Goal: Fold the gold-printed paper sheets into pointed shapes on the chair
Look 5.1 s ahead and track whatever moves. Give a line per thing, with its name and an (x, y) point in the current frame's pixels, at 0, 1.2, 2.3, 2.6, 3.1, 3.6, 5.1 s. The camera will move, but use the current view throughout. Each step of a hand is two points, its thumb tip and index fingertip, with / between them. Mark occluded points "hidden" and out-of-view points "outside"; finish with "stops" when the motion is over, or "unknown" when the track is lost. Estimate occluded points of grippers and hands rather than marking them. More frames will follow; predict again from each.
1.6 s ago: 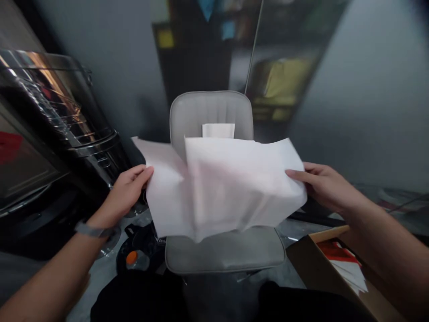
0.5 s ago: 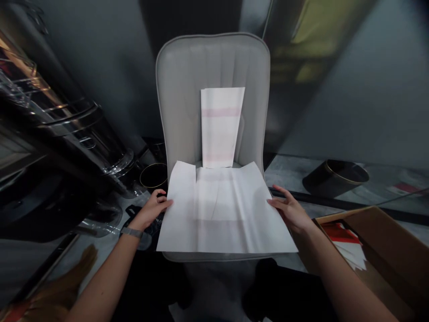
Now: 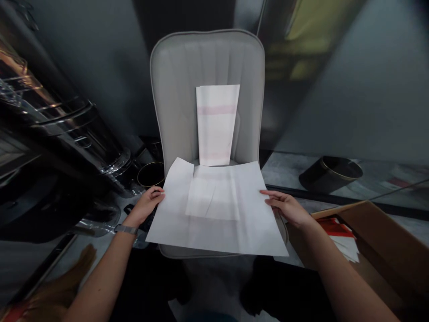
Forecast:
large white paper sheet with faint pink marks: (214, 208) (219, 210) (225, 196) (222, 201) (220, 199) (222, 198) (217, 195)
left hand: (169, 194)/(164, 192) (173, 196)/(171, 185) (171, 207)/(168, 206) (173, 211)/(172, 207) (188, 204)/(188, 193) (213, 207)/(209, 190) (210, 202)/(207, 187)
right hand: (264, 202)/(260, 193) (268, 202)/(266, 193) (278, 214)/(280, 196) (285, 220)/(275, 207) (231, 208)/(232, 195) (230, 201)/(234, 189) (238, 191)/(247, 179)

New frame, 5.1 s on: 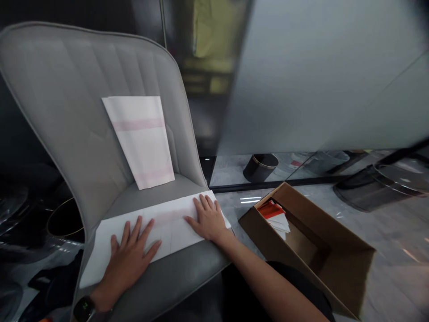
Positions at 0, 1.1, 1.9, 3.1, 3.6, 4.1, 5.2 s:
large white paper sheet with faint pink marks: (163, 230) (173, 235) (171, 235) (163, 228) (164, 226) stops
left hand: (155, 243)/(151, 222) (159, 253)/(152, 230) (159, 252)/(151, 230) (153, 239)/(149, 220) (154, 239)/(150, 220) (154, 239)/(150, 219) (157, 241)/(152, 221)
right hand: (185, 218)/(194, 199) (186, 227)/(195, 205) (182, 225)/(190, 205) (185, 209)/(197, 192) (186, 209)/(199, 192) (186, 209)/(199, 192) (160, 250)/(169, 217)

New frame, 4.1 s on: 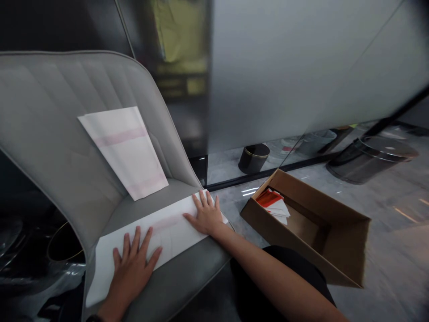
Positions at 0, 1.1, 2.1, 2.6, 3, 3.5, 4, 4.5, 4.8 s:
large white paper sheet with faint pink marks: (164, 233) (161, 233) (166, 245) (172, 243) (170, 242) (171, 242) (170, 249) (174, 243) (176, 241)
left hand: (156, 249)/(149, 230) (158, 250)/(151, 231) (163, 260)/(153, 239) (165, 261)/(154, 240) (173, 266)/(154, 238) (175, 271)/(154, 238) (175, 275)/(151, 241) (97, 256)/(102, 258) (102, 249)/(107, 242)
right hand: (183, 214)/(194, 195) (161, 258)/(167, 224) (169, 261)/(171, 233) (196, 252)/(198, 221) (189, 250)/(195, 219) (190, 257)/(190, 224) (135, 250)/(131, 243) (135, 254)/(127, 245) (135, 254)/(126, 245)

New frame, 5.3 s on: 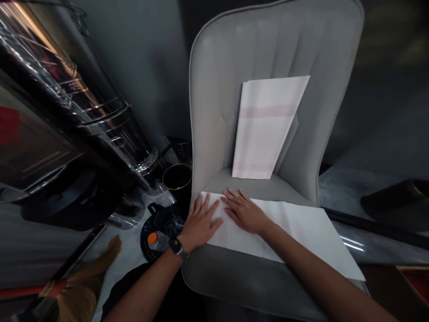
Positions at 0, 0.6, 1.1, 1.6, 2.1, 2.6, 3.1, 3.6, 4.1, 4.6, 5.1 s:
large white paper sheet with faint pink marks: (269, 228) (266, 228) (265, 227) (264, 228) (263, 227) (257, 222) (258, 220) (262, 224) (258, 228) (257, 238) (266, 242)
left hand: (223, 222)/(219, 202) (223, 222)/(219, 201) (229, 229)/(224, 207) (228, 233)/(222, 207) (244, 238)/(242, 215) (244, 237)/(242, 215) (243, 231)/(241, 209) (246, 238)/(244, 215) (248, 247)/(244, 223) (195, 208)/(206, 214) (205, 251)/(204, 234)
right hand: (227, 210)/(220, 198) (233, 233)/(231, 212) (234, 236)/(232, 212) (233, 236)/(232, 212) (281, 227)/(281, 202) (296, 246)/(308, 224) (257, 261)/(267, 224) (308, 281)/(335, 259) (212, 202)/(212, 193) (214, 200)/(215, 200) (228, 226)/(220, 221)

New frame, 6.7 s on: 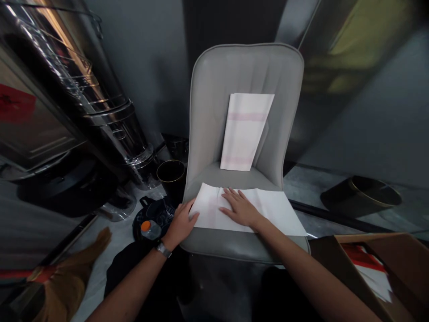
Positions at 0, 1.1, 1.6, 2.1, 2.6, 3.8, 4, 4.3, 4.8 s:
large white paper sheet with faint pink marks: (244, 209) (246, 214) (246, 213) (239, 215) (244, 226) (259, 221) (251, 208) stops
left hand: (197, 213)/(198, 199) (196, 208)/(198, 208) (201, 217)/(203, 201) (202, 222)/(198, 197) (192, 225)/(198, 215) (212, 230)/(219, 216) (212, 229)/(217, 215) (212, 228)/(216, 210) (206, 214)/(203, 196)
right hand: (221, 209)/(222, 196) (219, 209)/(218, 196) (224, 211)/(221, 197) (209, 191)/(203, 177) (228, 219)/(219, 216) (229, 235)/(221, 224) (229, 227)/(222, 215) (228, 227)/(221, 218) (231, 200)/(225, 190)

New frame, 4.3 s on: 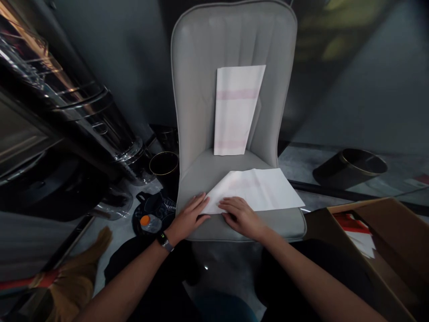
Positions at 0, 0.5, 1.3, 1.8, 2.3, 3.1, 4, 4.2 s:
left hand: (208, 216)/(211, 198) (201, 203)/(196, 186) (195, 202)/(190, 183) (194, 203)/(191, 183) (197, 204)/(202, 192) (192, 209)/(201, 199) (194, 216)/(200, 209) (192, 217)/(200, 208)
right hand: (224, 213)/(216, 205) (226, 187)/(219, 177) (219, 191)/(215, 178) (218, 178)/(215, 174) (221, 194)/(218, 188) (225, 203)/(217, 194) (223, 214)/(219, 214) (224, 214)/(221, 215)

